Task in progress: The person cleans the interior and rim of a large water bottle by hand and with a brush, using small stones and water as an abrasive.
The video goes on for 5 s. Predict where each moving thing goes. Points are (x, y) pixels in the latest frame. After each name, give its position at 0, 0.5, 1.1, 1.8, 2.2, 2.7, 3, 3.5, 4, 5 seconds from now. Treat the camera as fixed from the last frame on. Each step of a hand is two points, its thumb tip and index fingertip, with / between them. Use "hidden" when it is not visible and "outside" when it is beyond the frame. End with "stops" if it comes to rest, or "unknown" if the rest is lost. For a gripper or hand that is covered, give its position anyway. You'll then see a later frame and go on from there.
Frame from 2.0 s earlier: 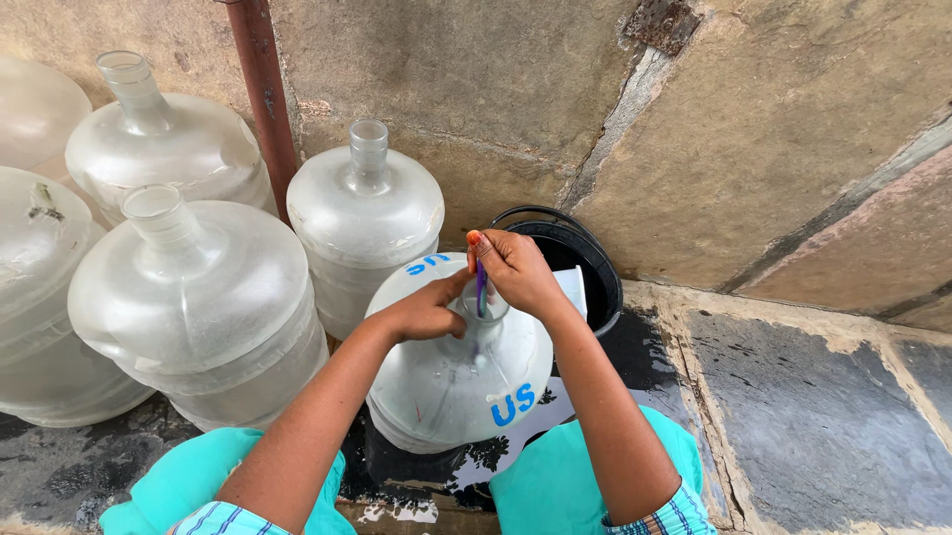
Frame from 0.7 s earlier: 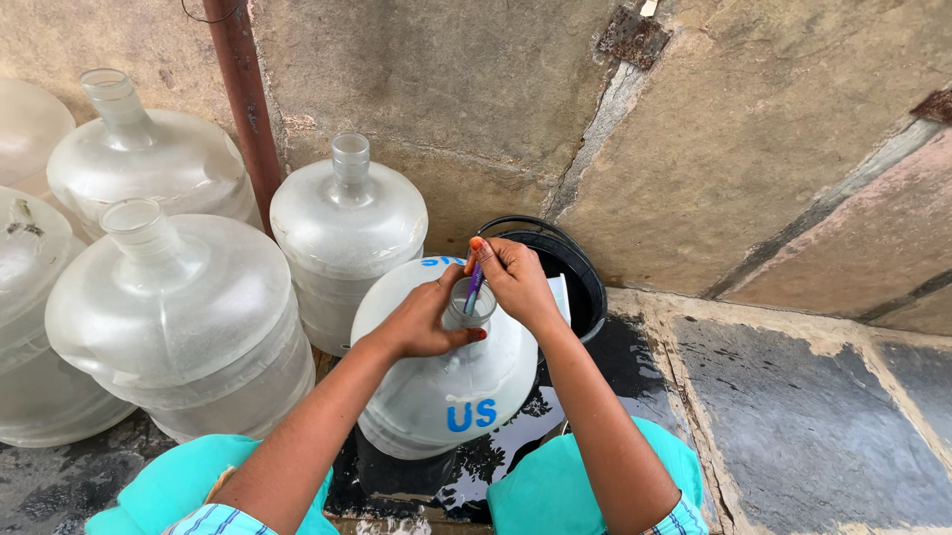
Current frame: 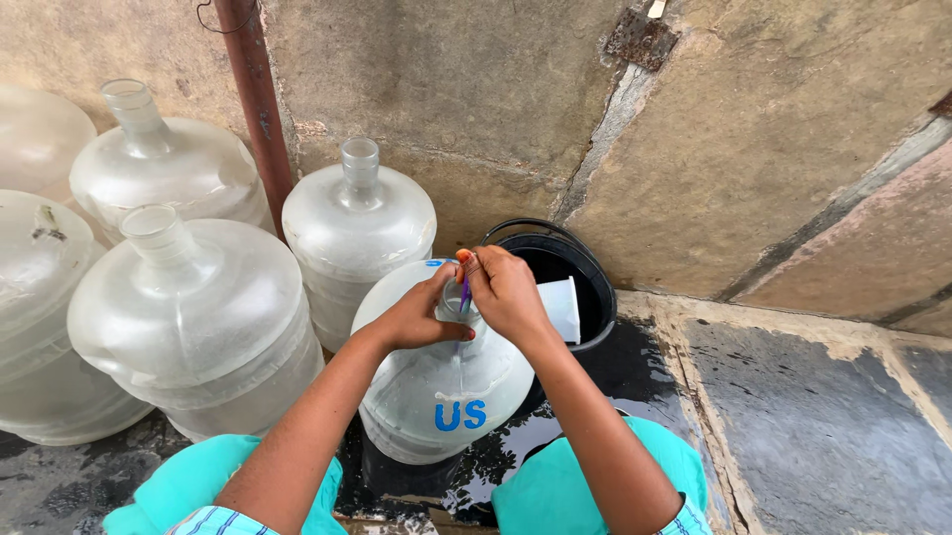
purple and teal toothbrush: (466, 296) (471, 304) (474, 303) (481, 298) (483, 289) (470, 295) (480, 309) (469, 310) (470, 313) (499, 295)
left hand: (471, 338)/(469, 276) (452, 336)/(472, 284) (451, 335)/(473, 281) (451, 340)/(472, 292) (475, 334)/(468, 275) (471, 360)/(472, 270) (469, 370)/(471, 284) (462, 369)/(472, 286) (462, 367)/(477, 293) (457, 365)/(477, 300)
right hand: (464, 254)/(465, 270) (470, 260)/(470, 275) (481, 265)/(475, 267) (484, 263)/(481, 270) (484, 273)/(481, 266) (480, 268)/(474, 281) (475, 274)/(477, 285) (480, 262)/(477, 285) (475, 271)/(471, 284) (522, 266)/(515, 269)

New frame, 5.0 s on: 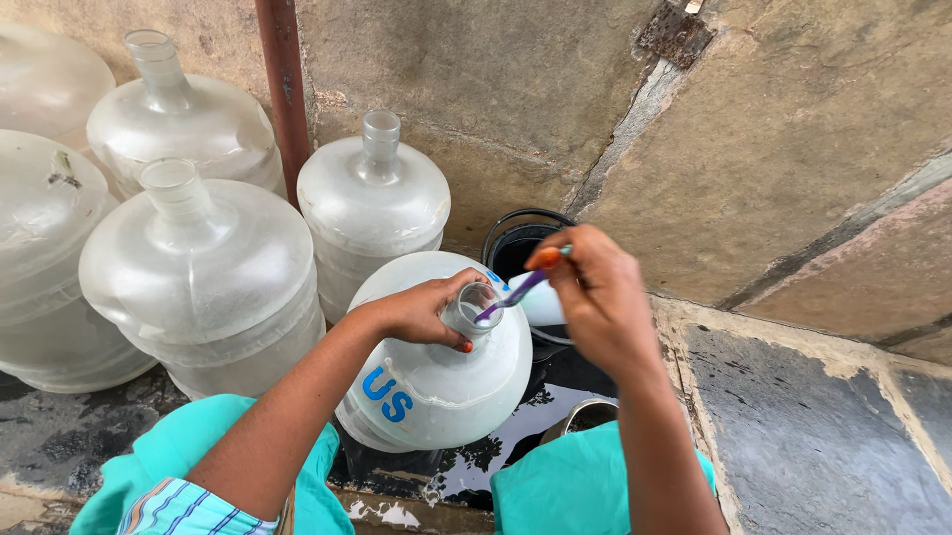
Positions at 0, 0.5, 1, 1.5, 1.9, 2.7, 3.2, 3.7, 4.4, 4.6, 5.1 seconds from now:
large clear water bottle with blue US lettering: (436, 355) (437, 350) (442, 353) (484, 372) (454, 358) (450, 359) (441, 356) (447, 346) (433, 351) (428, 352) (428, 342)
purple and teal toothbrush: (521, 288) (530, 285) (507, 293) (510, 318) (507, 297) (499, 300) (483, 278) (481, 294) (476, 304) (466, 305) (519, 278)
left hand: (467, 355)/(491, 291) (465, 353)/(491, 288) (463, 351)/(490, 296) (494, 364)/(498, 275) (467, 351)/(498, 271) (449, 344)/(488, 279) (435, 340)/(464, 277) (483, 343)/(473, 266) (442, 357)/(468, 280) (438, 357)/(469, 277) (439, 350)/(477, 295)
right hand: (547, 260)/(539, 263) (563, 254)/(559, 266) (523, 263)/(522, 265) (509, 292)/(508, 292) (519, 272)/(515, 273) (503, 266)/(504, 269) (483, 270)/(485, 266) (482, 261)/(482, 265) (474, 268)/(478, 287) (474, 258)/(470, 281) (548, 235)/(536, 259)

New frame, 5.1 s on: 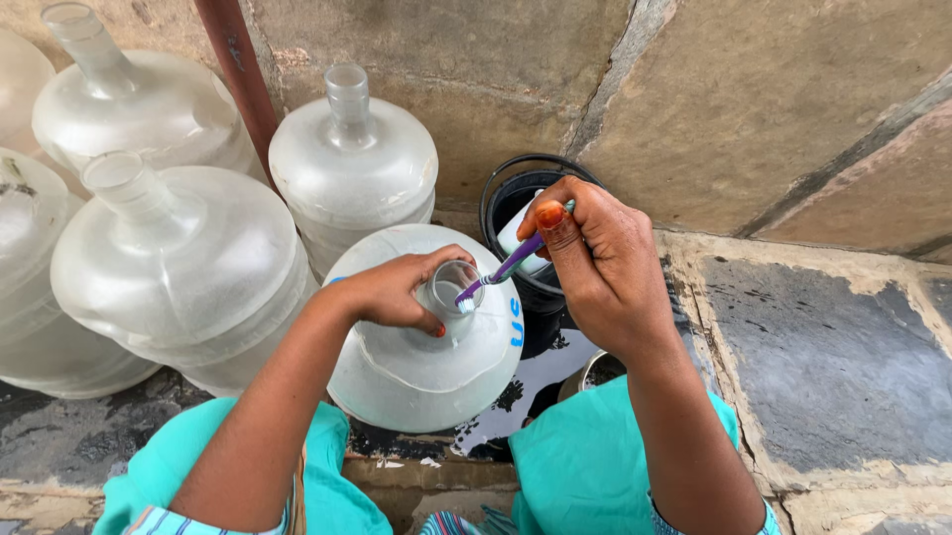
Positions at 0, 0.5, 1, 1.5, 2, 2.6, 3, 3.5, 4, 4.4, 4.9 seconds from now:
purple and teal toothbrush: (512, 262) (498, 272) (480, 274) (472, 290) (481, 289) (484, 270) (492, 284) (522, 269) (509, 267) (477, 291) (479, 301)
left hand: (437, 338)/(473, 273) (433, 342)/(470, 278) (436, 343)/(472, 268) (437, 342)/(471, 251) (464, 347)/(490, 248) (483, 337)/(486, 263) (475, 345)/(491, 255) (468, 344)/(489, 274) (467, 348)/(491, 277) (470, 348)/(489, 261) (469, 349)/(492, 265)
right hand: (541, 209)/(531, 237) (520, 232)/(516, 242) (491, 226)/(489, 240) (474, 259)/(471, 260) (481, 234)/(482, 253) (509, 224)/(493, 244) (489, 246)/(492, 261) (570, 218)/(553, 244) (552, 203)/(535, 223) (479, 253)/(480, 266) (477, 265)/(479, 271)

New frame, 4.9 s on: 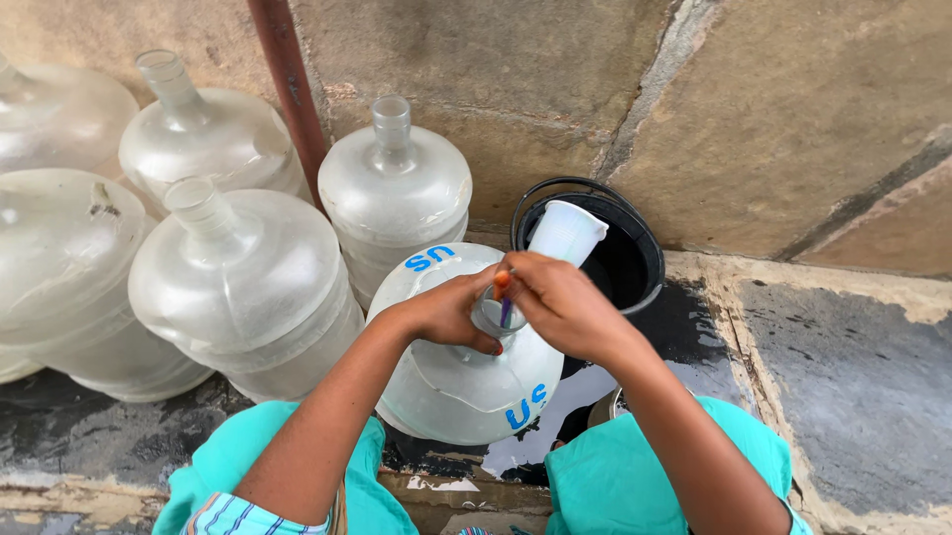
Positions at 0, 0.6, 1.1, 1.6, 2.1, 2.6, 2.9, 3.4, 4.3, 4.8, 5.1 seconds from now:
large clear water bottle with blue US lettering: (466, 346) (465, 337) (459, 340) (458, 335) (457, 336) (454, 336) (456, 338) (464, 344) (463, 348) (450, 359) (458, 359)
purple and teal toothbrush: (506, 309) (491, 277) (494, 295) (550, 277) (534, 271) (513, 279) (507, 289) (504, 304) (514, 299) (490, 321) (481, 324)
left hand: (496, 357)/(519, 278) (515, 333)/(502, 263) (482, 347)/(500, 263) (468, 342)/(499, 277) (464, 340)/(500, 279) (463, 337)/(497, 274) (464, 342)/(498, 276) (472, 348)/(489, 292) (473, 350)/(509, 284) (464, 361)/(507, 287) (458, 362)/(502, 283)
right hand: (504, 275)/(506, 281) (497, 268)/(498, 270) (502, 255)/(498, 275) (598, 244)/(582, 261) (565, 233)/(555, 247) (534, 240)/(526, 247) (518, 255)/(512, 264) (504, 271)/(502, 263) (529, 259)/(525, 265) (499, 285)/(497, 302) (493, 298)/(489, 308)

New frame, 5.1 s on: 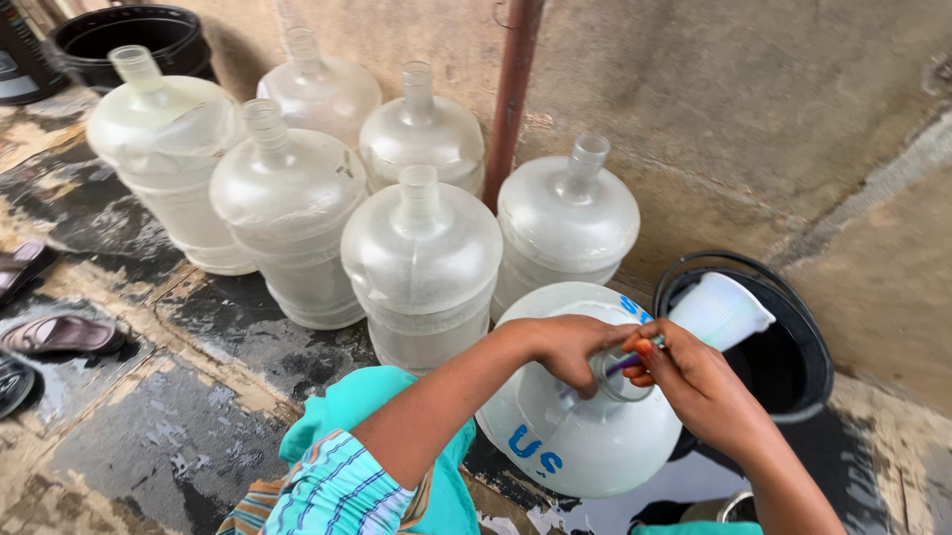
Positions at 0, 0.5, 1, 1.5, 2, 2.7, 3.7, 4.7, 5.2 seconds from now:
large clear water bottle with blue US lettering: (580, 391) (578, 385) (588, 386) (588, 387) (584, 376) (586, 363) (577, 363) (576, 363) (584, 374)
purple and teal toothbrush: (620, 364) (667, 356) (670, 351) (687, 352) (658, 341) (661, 300) (667, 263) (630, 277) (635, 293)
left hand: (580, 394)/(645, 336) (578, 390)/(636, 349) (587, 386)/(637, 340) (590, 393)/(639, 345) (635, 380)/(636, 307) (630, 341)/(648, 276) (617, 314)/(630, 276) (644, 323)/(631, 268) (631, 333)/(635, 292)
right hand: (641, 344)/(632, 352) (706, 342)/(687, 336) (691, 327)/(683, 326) (715, 325)/(700, 330) (669, 315)/(663, 324) (672, 295)/(668, 290) (693, 234)/(683, 240) (642, 250)/(637, 256) (654, 263)/(647, 266)

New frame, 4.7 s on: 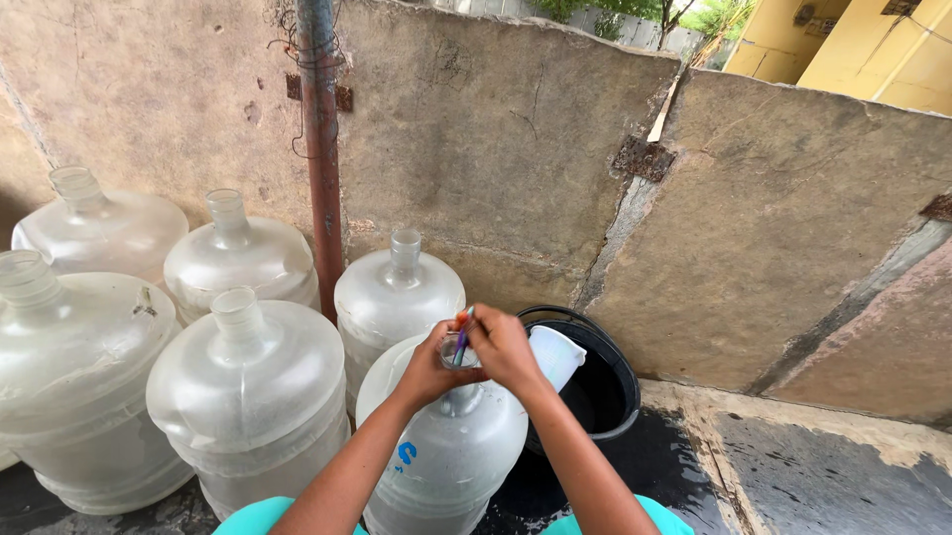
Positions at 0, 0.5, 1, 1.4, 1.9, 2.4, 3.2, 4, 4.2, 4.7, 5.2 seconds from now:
large clear water bottle with blue US lettering: (440, 431) (449, 438) (446, 440) (446, 445) (457, 446) stops
purple and teal toothbrush: (461, 342) (468, 354) (474, 349) (472, 351) (474, 353) (476, 350) (485, 350) (501, 338) (487, 349) (489, 343) (499, 341)
left hand: (486, 378)/(468, 334) (478, 389)/(474, 353) (488, 375)/(472, 344) (490, 381)/(476, 350) (502, 391)/(479, 341) (485, 405)/(483, 340) (492, 398)/(479, 348) (486, 404)/(484, 364) stops
right hand: (464, 318)/(463, 324) (475, 327)/(472, 330) (478, 325)/(477, 327) (478, 329)/(476, 331) (480, 333)/(478, 331) (484, 333)/(480, 331) (487, 328)/(487, 333) (522, 308)/(517, 316) (496, 325)/(492, 325) (504, 325)/(499, 324) (513, 322)/(508, 322)

